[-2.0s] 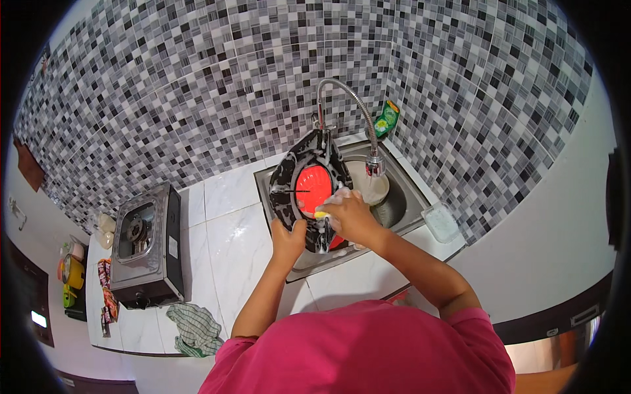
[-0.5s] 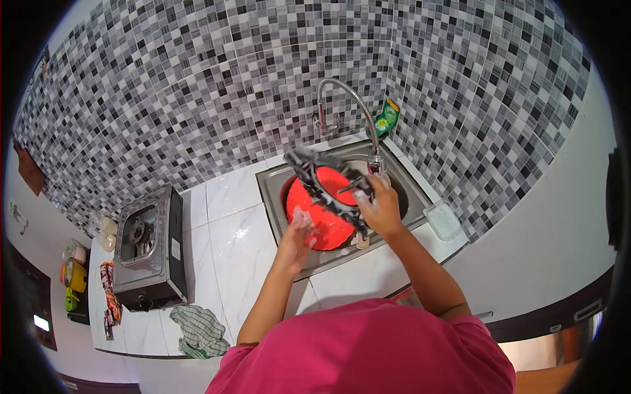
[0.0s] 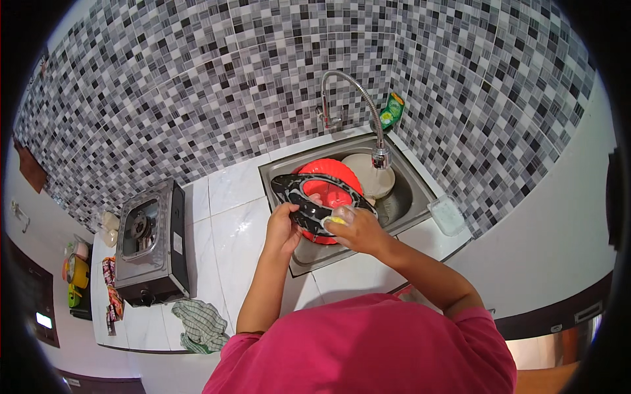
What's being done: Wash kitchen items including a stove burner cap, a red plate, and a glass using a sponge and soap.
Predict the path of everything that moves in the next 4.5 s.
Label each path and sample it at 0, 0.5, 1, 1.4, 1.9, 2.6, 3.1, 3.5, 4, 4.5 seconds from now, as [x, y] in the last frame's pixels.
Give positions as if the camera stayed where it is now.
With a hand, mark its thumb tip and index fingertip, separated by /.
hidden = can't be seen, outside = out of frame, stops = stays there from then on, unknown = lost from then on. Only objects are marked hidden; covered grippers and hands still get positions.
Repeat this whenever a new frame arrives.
black stove burner grate: [321, 200] [318, 201] [320, 199] [323, 203] [326, 207] [327, 205] [328, 207] [319, 203] [306, 193] [295, 181]
yellow and green sponge: [335, 221] [360, 198] [322, 175] [319, 170] [314, 163] [303, 196] [315, 173] [307, 233] [302, 239] [313, 237]
left hand: [295, 203]/[311, 196] [279, 198]/[295, 196] [293, 199]/[305, 194] [298, 202]/[309, 194] [312, 206]/[318, 194] [297, 205]/[311, 196] [296, 202]/[313, 200] [285, 201]/[300, 200] [281, 199]/[286, 191] [268, 194]/[272, 186]
right hand: [335, 237]/[329, 226] [357, 201]/[361, 194] [325, 182]/[322, 168] [321, 175]/[318, 166] [317, 163]/[324, 154] [309, 199]/[307, 186] [315, 183]/[313, 170] [310, 237]/[306, 221] [314, 241]/[302, 229] [323, 241]/[312, 233]

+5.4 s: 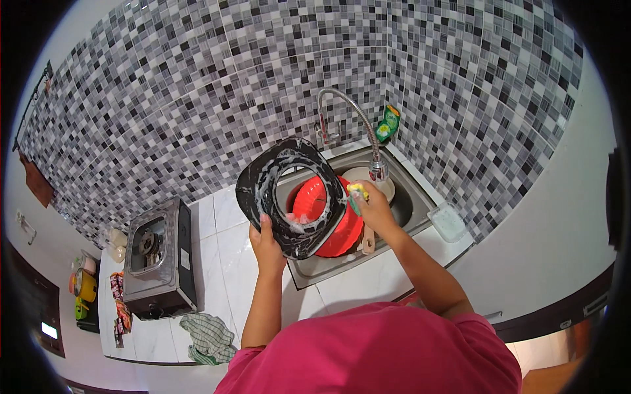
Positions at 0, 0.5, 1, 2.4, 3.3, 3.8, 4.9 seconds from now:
black stove burner grate: [292, 198] [320, 213] [330, 221] [320, 213] [314, 215] [330, 223] [325, 221]
yellow and green sponge: [356, 192] [352, 167] [338, 172] [319, 212] [342, 193] [318, 185] [353, 180]
left hand: [262, 214]/[267, 206] [293, 223]/[299, 214] [304, 224]/[311, 216] [293, 213]/[303, 210] [282, 218]/[293, 212] [302, 223]/[315, 219] [288, 222]/[299, 216]
right hand: [353, 197]/[353, 187] [353, 174]/[355, 162] [337, 179]/[338, 168] [327, 219]/[317, 208] [348, 198]/[340, 189] [321, 192]/[321, 180] [353, 182]/[357, 176]

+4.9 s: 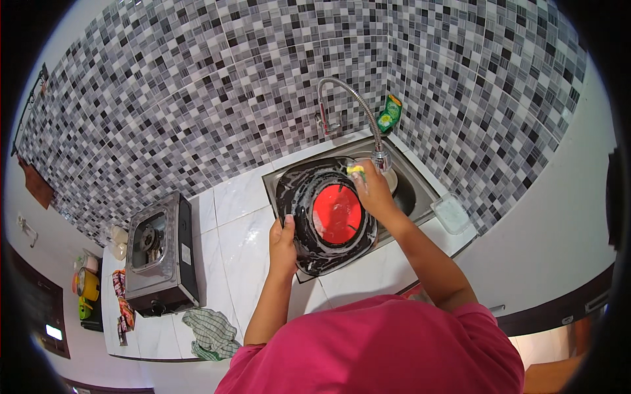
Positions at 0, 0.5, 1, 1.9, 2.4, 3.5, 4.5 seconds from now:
black stove burner grate: [326, 214] [305, 200] [293, 196] [296, 195] [309, 202] [316, 203] [307, 195]
yellow and green sponge: [355, 171] [354, 192] [335, 215] [315, 247] [317, 232] [316, 245] [324, 246]
left hand: [289, 215]/[301, 209] [264, 208]/[277, 201] [256, 210]/[271, 203] [260, 209]/[273, 202] [273, 201]/[292, 198] [278, 198]/[301, 195] [273, 200]/[287, 194]
right hand: [355, 174]/[359, 167] [350, 197]/[354, 187] [334, 224]/[333, 210] [319, 251]/[315, 236] [320, 235]/[323, 223] [323, 248]/[314, 243] [333, 248]/[325, 241]

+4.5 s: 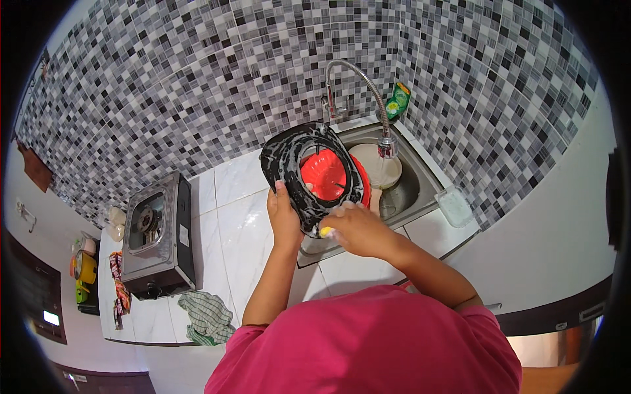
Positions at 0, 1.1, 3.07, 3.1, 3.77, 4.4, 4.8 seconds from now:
black stove burner grate: [312, 177] [307, 185] [338, 207] [339, 206] [273, 193] [252, 197] [247, 198]
yellow and green sponge: [326, 231] [354, 190] [332, 168] [326, 177] [380, 185] [383, 201] [380, 202]
left hand: [276, 181]/[291, 175] [262, 194]/[282, 191] [311, 201]/[324, 200] [311, 201]/[324, 200] [261, 200]/[257, 188] [258, 221]/[263, 213] [254, 220]/[257, 214]
right hand: [336, 234]/[327, 226] [355, 195]/[355, 185] [333, 177]/[338, 162] [328, 186]/[332, 171] [378, 180]/[380, 174] [380, 196]/[382, 190] [377, 198]/[379, 193]

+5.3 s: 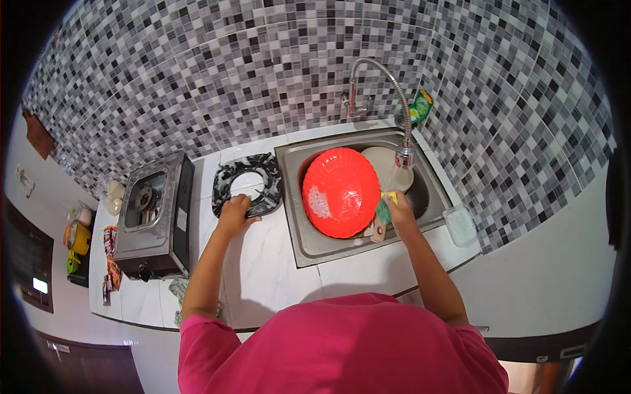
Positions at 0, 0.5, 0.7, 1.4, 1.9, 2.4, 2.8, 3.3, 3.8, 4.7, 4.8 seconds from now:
yellow and green sponge: [387, 204] [392, 178] [387, 179] [403, 178] [454, 169] [456, 201] [416, 204] [379, 187] [332, 211] [317, 199] [342, 171]
red oval plastic plate: [341, 192] [341, 192] [341, 192] [362, 189] [412, 169] [419, 173] [355, 178] [342, 161] [329, 184] [346, 198] [349, 204]
left hand: [258, 220]/[249, 204] [258, 220]/[251, 207] [256, 223]/[251, 208] [316, 220]/[314, 203] [381, 184]/[379, 180] [381, 177]/[393, 176] [325, 198]/[329, 180] [308, 193]/[305, 166] [300, 222]/[293, 193] [312, 233]/[308, 203] [313, 235]/[311, 205]
right hand: [386, 196]/[386, 194] [392, 170]/[390, 168] [386, 168]/[385, 168] [396, 176]/[398, 178] [450, 167]/[454, 167] [453, 180]/[451, 187] [423, 184]/[417, 190] [378, 169]/[381, 173] [331, 217]/[321, 195] [315, 210]/[311, 182] [332, 187]/[335, 161]

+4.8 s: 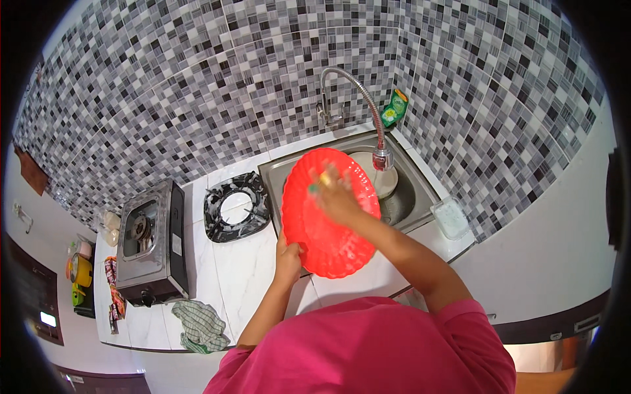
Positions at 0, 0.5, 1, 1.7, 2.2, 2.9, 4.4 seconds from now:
yellow and green sponge: [321, 182] [318, 160] [323, 156] [323, 199] [321, 221] [283, 211] [336, 165]
red oval plastic plate: [330, 213] [332, 214] [318, 210] [305, 199] [303, 192] [329, 201] [322, 211]
left hand: [300, 247]/[295, 219] [299, 247]/[294, 215] [286, 246]/[279, 215] [283, 233]/[271, 208] [271, 220]/[265, 208] [284, 221]/[291, 210] [287, 243]/[282, 216]
right hand: [314, 198]/[313, 173] [308, 178]/[307, 152] [309, 171]/[308, 146] [319, 213]/[314, 191] [319, 234]/[313, 210] [284, 219]/[278, 189] [328, 178]/[327, 153]

